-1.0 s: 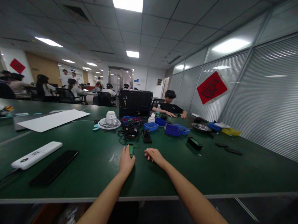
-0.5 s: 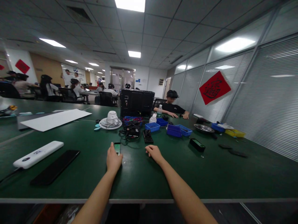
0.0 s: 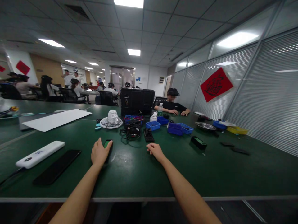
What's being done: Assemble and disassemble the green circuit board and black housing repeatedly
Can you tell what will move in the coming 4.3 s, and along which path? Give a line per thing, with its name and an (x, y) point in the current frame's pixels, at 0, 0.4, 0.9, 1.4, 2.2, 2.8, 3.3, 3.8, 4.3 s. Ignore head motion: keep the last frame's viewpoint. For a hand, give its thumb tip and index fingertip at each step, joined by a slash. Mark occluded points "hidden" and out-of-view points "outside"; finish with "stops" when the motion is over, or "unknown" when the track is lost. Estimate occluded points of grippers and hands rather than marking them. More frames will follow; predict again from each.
green circuit board: (107, 144) (112, 144) (132, 149) (147, 153) (148, 147) hidden hidden hidden (168, 148)
black plastic housing: (108, 145) (112, 146) (131, 149) (147, 155) (147, 149) (163, 148) (165, 147) (169, 146) (172, 137)
left hand: (110, 141)/(99, 138) (113, 146)/(111, 142) (136, 152)/(130, 145) (139, 145)/(139, 142) (133, 149)/(137, 145) (132, 149)/(134, 145) (131, 150)/(132, 147) (131, 150)/(132, 147) (131, 150)/(132, 149)
right hand: (148, 146)/(147, 149) (147, 146)/(146, 149) (148, 146)/(146, 148) (153, 144)/(154, 148) (146, 155)/(146, 146) (166, 145)/(167, 145) (167, 144)/(168, 144) (168, 146)/(174, 148) (171, 140)/(176, 136)

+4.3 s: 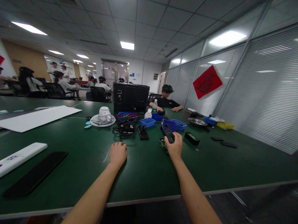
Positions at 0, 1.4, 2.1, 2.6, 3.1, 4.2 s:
green circuit board: (163, 145) (164, 143) (157, 147) (157, 147) (158, 146) (151, 142)
black plastic housing: (168, 134) (155, 145) (149, 146) (150, 148) (150, 148) (148, 146)
left hand: (125, 149)/(126, 148) (128, 150)/(130, 148) (151, 154)/(153, 153) (150, 156)/(152, 150) (150, 156)/(149, 155) (153, 153)/(142, 137)
right hand: (167, 137)/(171, 132) (164, 142)/(168, 146) (161, 145)/(161, 144) (159, 144)/(161, 149) (159, 143)/(163, 145) (151, 143)/(153, 141)

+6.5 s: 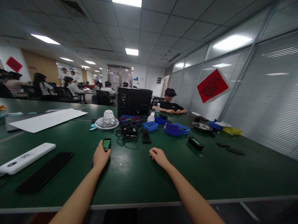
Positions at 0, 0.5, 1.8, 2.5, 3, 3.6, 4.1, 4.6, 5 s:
green circuit board: (107, 144) (123, 149) (154, 149) hidden hidden hidden hidden (172, 149) (172, 149)
black plastic housing: (107, 146) (123, 150) (152, 151) (163, 149) (165, 148) (170, 147) (164, 140) (159, 145) (160, 145)
left hand: (109, 148)/(102, 140) (124, 155)/(119, 146) (146, 165)/(149, 161) stops
right hand: (151, 152)/(149, 154) (151, 152)/(149, 154) (153, 153)/(158, 152) (166, 146)/(169, 149) (168, 146)/(170, 147) (169, 148)/(175, 151) (166, 145)/(167, 137) (156, 154)/(154, 154) (158, 152)/(157, 148)

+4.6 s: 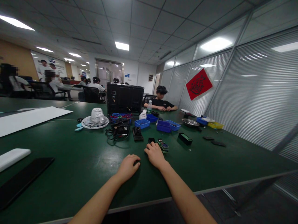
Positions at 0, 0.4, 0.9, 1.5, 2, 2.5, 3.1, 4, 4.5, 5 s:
green circuit board: (163, 146) (163, 146) (160, 143) (157, 144) (155, 144) (158, 145) (149, 139) (148, 141) (148, 142) (146, 144)
black plastic housing: (151, 142) (152, 142) (148, 147) (148, 147) (148, 147) (148, 147) (148, 147) (146, 145) stops
left hand: (139, 164)/(141, 161) (138, 164)/(141, 161) (139, 164)/(141, 161) (139, 164)/(141, 161) (139, 164)/(141, 161) (139, 164)/(141, 161) (139, 163)/(141, 160) (138, 163)/(141, 160) (138, 163)/(141, 160) (135, 158)/(137, 153)
right hand: (148, 151)/(146, 152) (150, 149)/(149, 146) (163, 139)/(162, 139) (156, 145)/(160, 144) (155, 146)/(158, 147) (160, 142)/(161, 143) (148, 142)/(151, 140) (147, 144)/(149, 141) (147, 145)/(149, 143) (143, 147)/(147, 145)

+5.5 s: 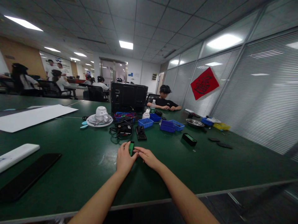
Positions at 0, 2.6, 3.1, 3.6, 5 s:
green circuit board: (131, 148) (99, 143) (100, 144) (108, 145) (142, 147)
black plastic housing: (131, 149) (99, 145) (100, 145) (109, 147) (141, 148)
left hand: (135, 152)/(130, 143) (103, 148)/(93, 138) (104, 148)/(94, 138) (112, 150)/(102, 138) (133, 155)/(130, 148)

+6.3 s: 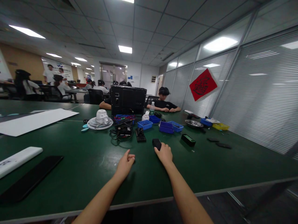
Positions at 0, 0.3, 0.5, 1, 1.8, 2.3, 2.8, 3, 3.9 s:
green circuit board: hidden hidden hidden hidden hidden (163, 146) (161, 144) (161, 143) (157, 146)
black plastic housing: (157, 144) (158, 145) (161, 145) (163, 142) (152, 141) (148, 144) (150, 147) (151, 146) (150, 149)
left hand: (133, 157)/(130, 150) (134, 157)/(130, 150) (134, 157)/(130, 150) (134, 157)/(131, 150) (134, 157)/(130, 150) (134, 158)/(131, 150) (139, 159)/(140, 151) (149, 158)/(151, 149) (147, 159)/(150, 152)
right hand: (156, 147)/(162, 144) (161, 143)/(163, 147) (164, 142)/(166, 147) (162, 144)/(167, 147) (158, 148)/(156, 139) (147, 152)/(146, 149) (165, 143)/(167, 148) (160, 144)/(163, 147) (157, 148)/(160, 146)

